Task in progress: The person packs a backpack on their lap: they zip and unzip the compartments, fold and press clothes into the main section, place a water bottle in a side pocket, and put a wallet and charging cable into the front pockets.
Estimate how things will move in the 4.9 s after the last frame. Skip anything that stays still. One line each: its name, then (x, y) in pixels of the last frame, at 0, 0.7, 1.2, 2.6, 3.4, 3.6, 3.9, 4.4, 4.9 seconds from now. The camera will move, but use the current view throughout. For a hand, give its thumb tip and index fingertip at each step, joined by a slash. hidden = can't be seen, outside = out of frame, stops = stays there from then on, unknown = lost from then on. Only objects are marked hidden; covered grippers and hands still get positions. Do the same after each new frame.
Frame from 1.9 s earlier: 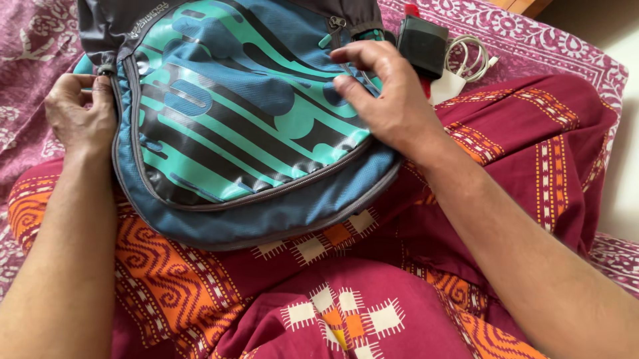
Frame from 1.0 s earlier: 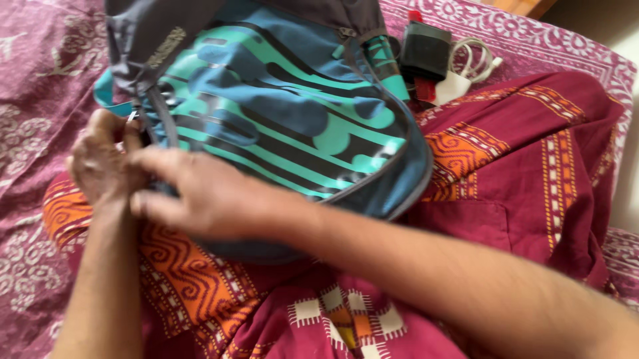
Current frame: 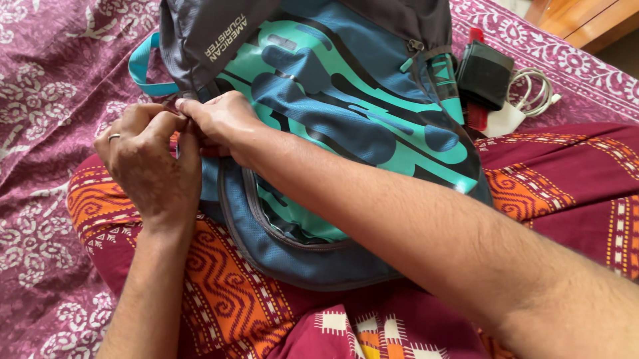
blue and teal backpack: (324, 125) (328, 127) (319, 120) (306, 128) (313, 123) stops
left hand: (184, 133)/(183, 132) (201, 90)/(188, 103) (189, 57)/(182, 82) (165, 112)/(172, 118) (170, 101)/(181, 108) (170, 101)/(181, 108) (171, 100)/(174, 112) (163, 97)/(166, 109) (160, 91)/(160, 103)
right hand: (179, 104)/(189, 130) (190, 112)/(199, 132) (179, 107)/(188, 132) (202, 211)/(190, 189) (182, 131)/(186, 115) (180, 125)/(180, 115) (170, 124)/(179, 115) (184, 234)/(191, 233) (265, 325)/(280, 326)

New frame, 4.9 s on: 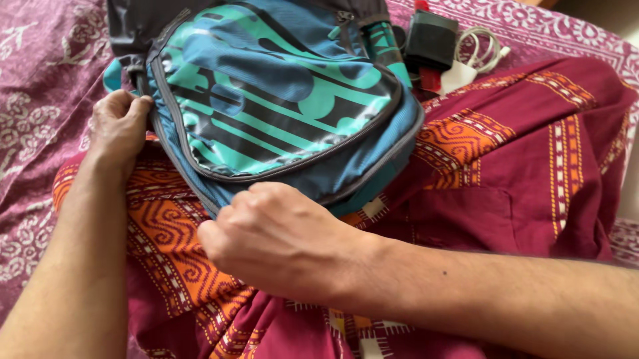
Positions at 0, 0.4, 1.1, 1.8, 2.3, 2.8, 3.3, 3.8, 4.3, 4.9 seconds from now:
left hand: (149, 97)/(150, 107) (136, 106)/(131, 117) (169, 143)/(168, 156) (188, 150)/(200, 168) (187, 167)/(203, 191) (174, 161)/(183, 171) (170, 155)/(179, 169) (182, 171)/(190, 192) (317, 174)/(286, 153) (361, 151)/(342, 147)
right hand: (228, 239)/(241, 241) (253, 242)/(253, 229) (280, 247)/(289, 253) (282, 227)/(289, 195) (232, 207)/(250, 185) (226, 206)/(243, 198) (331, 188)/(357, 195) (389, 159)/(409, 161) (391, 133)/(404, 133) (379, 130)/(384, 133)

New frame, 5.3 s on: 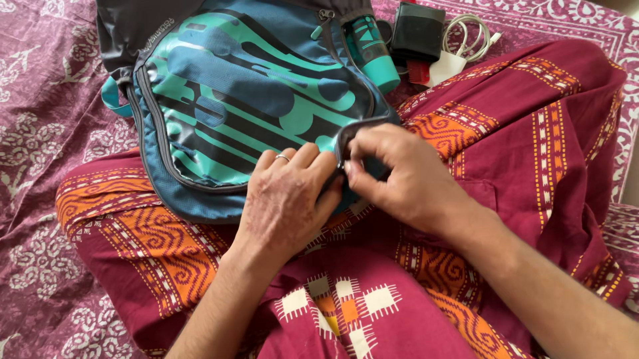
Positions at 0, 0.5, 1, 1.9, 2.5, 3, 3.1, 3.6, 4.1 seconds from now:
left hand: (339, 182)/(325, 174) (344, 180)/(332, 178) (337, 184)/(328, 180) (381, 108)/(351, 94) (365, 109)/(368, 103) (360, 126)/(359, 119) (363, 132)/(361, 122) (358, 178)/(340, 162) (355, 171)/(348, 164)
right hand: (350, 171)/(357, 161) (371, 144)/(389, 145) (377, 112)/(391, 118) (375, 161)/(372, 148) (379, 174)/(371, 162) (373, 174)/(376, 166) (374, 167)/(379, 162) (375, 162)/(379, 152) (380, 135)/(392, 136)

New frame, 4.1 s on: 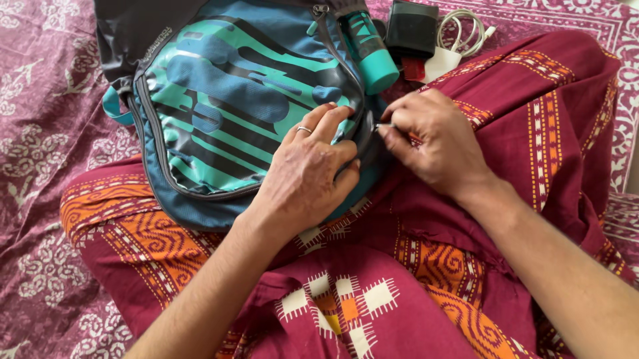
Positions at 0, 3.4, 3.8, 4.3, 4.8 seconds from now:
blue and teal backpack: (245, 102) (251, 97) (239, 95) (243, 87) (235, 82)
right hand: (379, 132)/(391, 134) (341, 41)/(345, 40) (364, 76)/(370, 78) (363, 141)/(367, 142) (296, 194)/(301, 186)

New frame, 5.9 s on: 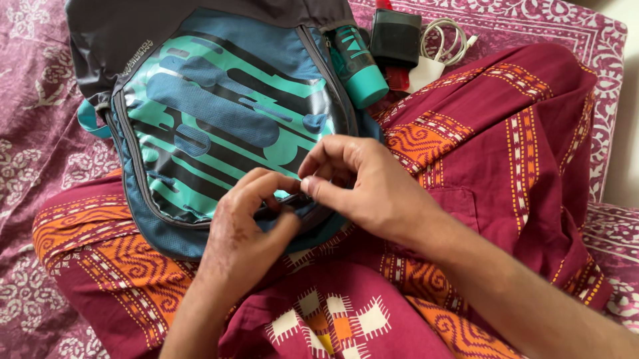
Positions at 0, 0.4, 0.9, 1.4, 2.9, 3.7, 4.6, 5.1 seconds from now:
left hand: (292, 209)/(294, 186) (293, 194)/(284, 191) (275, 177)/(280, 174) (294, 177)/(274, 172) (151, 230)/(141, 232) (130, 230)/(119, 232) (85, 121)/(75, 129) (112, 108)/(104, 114)
right hand: (305, 188)/(305, 182) (314, 185)/(303, 156) (312, 169)/(308, 157) (299, 165)/(305, 151) (293, 152)/(299, 137) (208, 220)/(212, 206) (201, 213)/(214, 198) (202, 205)/(216, 190)

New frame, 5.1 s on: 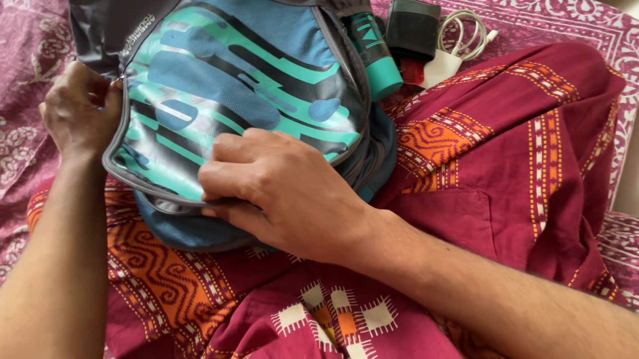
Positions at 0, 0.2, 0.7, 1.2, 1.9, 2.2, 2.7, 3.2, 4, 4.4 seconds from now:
blue and teal backpack: (238, 105) (236, 108) (233, 112) (232, 108) (236, 110) (238, 111) (247, 111) (245, 109) (252, 105) (253, 94)
left hand: (108, 92)/(100, 99) (105, 103)/(100, 105) (119, 119)/(110, 99) (120, 141)/(116, 111) (117, 125)/(119, 99) (117, 115)/(118, 94) (116, 71)/(118, 99) (128, 70)/(97, 68) (307, 122)/(292, 91) (306, 119)/(292, 92)
right hand: (208, 215)/(223, 199) (224, 232)/(235, 218) (253, 233)/(239, 219) (343, 105)/(332, 62) (317, 71)/(316, 43) (321, 53)/(324, 33) (323, 10)/(336, 35) (332, 23)/(340, 33) (418, 49)/(443, 47) (408, 49)/(429, 62)

